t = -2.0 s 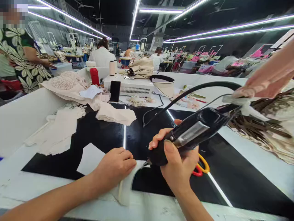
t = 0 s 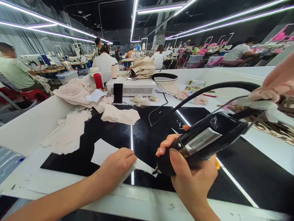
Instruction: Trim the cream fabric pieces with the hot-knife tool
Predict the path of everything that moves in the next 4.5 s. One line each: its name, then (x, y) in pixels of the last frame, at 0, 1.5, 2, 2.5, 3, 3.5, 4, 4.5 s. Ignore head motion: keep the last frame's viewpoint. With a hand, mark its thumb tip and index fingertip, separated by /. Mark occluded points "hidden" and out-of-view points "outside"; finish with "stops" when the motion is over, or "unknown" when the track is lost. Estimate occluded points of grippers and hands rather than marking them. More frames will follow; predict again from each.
black hot-knife tool: (200, 141) (193, 132) (175, 126) (170, 123) (172, 127) (164, 123) (170, 124) (168, 126)
cream fabric piece: (113, 155) (118, 161) (117, 158) (118, 158) (118, 157) (119, 157) stops
left hand: (126, 160)/(133, 165) (151, 214)/(148, 173) (149, 208)/(145, 171) (149, 210)/(146, 171) (145, 202)/(141, 171) (143, 201)/(141, 171) (144, 203)/(142, 171) (146, 200)/(142, 170)
right hand: (168, 144)/(183, 129) (163, 136)/(173, 133) (151, 129)/(161, 126) (146, 127)/(156, 124) (146, 132)/(159, 127) (142, 126)/(153, 121) (146, 128)/(157, 120) (146, 128)/(156, 119)

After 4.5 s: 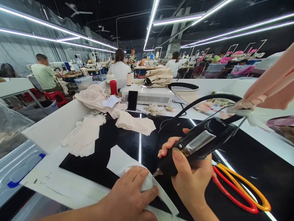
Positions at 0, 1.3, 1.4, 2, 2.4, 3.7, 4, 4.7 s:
black hot-knife tool: (197, 145) (244, 157) (242, 156) (244, 164) (246, 166) (234, 163) (220, 147) (210, 142)
cream fabric piece: (132, 167) (143, 174) stops
left hand: outside/(157, 188) (142, 181)/(142, 182) (142, 182)/(140, 183) (161, 199)/(159, 207) (161, 196)/(161, 190) (158, 202)/(161, 190) (154, 196)/(159, 189) (153, 197)/(160, 187)
right hand: (170, 143)/(180, 134) (202, 155)/(215, 142) (201, 155)/(212, 144) (200, 162)/(206, 149) (203, 165)/(212, 145) (198, 163)/(206, 142) (189, 149)/(198, 134) (178, 142)/(185, 135)

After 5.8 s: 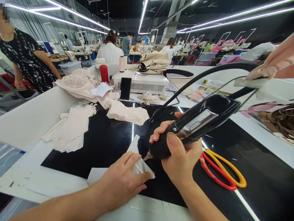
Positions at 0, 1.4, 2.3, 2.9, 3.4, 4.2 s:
black hot-knife tool: (194, 124) (207, 139) (199, 129) (182, 125) (171, 117) (164, 116)
cream fabric piece: (135, 161) (135, 182) (136, 184) (138, 184) (136, 181) (137, 178)
left hand: (146, 184)/(152, 172) (133, 164)/(134, 166) (136, 178)/(142, 169) (136, 180)/(142, 169) (136, 177)/(143, 168) (130, 164)/(132, 160)
right hand: (165, 130)/(174, 116) (171, 144)/(181, 127) (167, 134)/(178, 120) (155, 130)/(166, 119) (146, 123)/(157, 120) (142, 123)/(148, 123)

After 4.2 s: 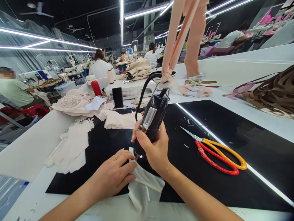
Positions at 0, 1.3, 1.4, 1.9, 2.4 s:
black hot-knife tool: (152, 118) (152, 118) (155, 118) (155, 119) (162, 125)
right hand: (133, 128)/(140, 127) (133, 126)/(140, 126) (135, 127)/(142, 125) (137, 129)/(144, 126) (140, 132)/(149, 125)

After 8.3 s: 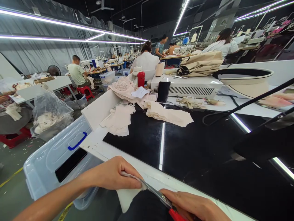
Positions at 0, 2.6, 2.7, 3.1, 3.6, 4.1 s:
cream fabric piece: (129, 193) (158, 171) (158, 167) (158, 143) (170, 115) (166, 116)
left hand: (141, 188)/(147, 191) (166, 164)/(150, 173) (165, 166)/(148, 171) (158, 126)/(144, 132) (155, 106)/(157, 108) (155, 108)/(157, 112)

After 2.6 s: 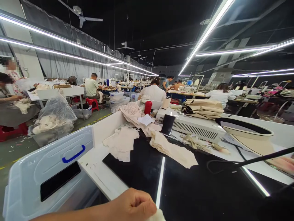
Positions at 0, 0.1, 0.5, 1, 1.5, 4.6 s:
cream fabric piece: (157, 216) (158, 211) (160, 180) (172, 150) (169, 149) (175, 151)
left hand: (167, 209)/(147, 216) (166, 211)/(144, 212) (162, 160)/(146, 163) (159, 137)/(161, 139) (159, 138)/(159, 142) unknown

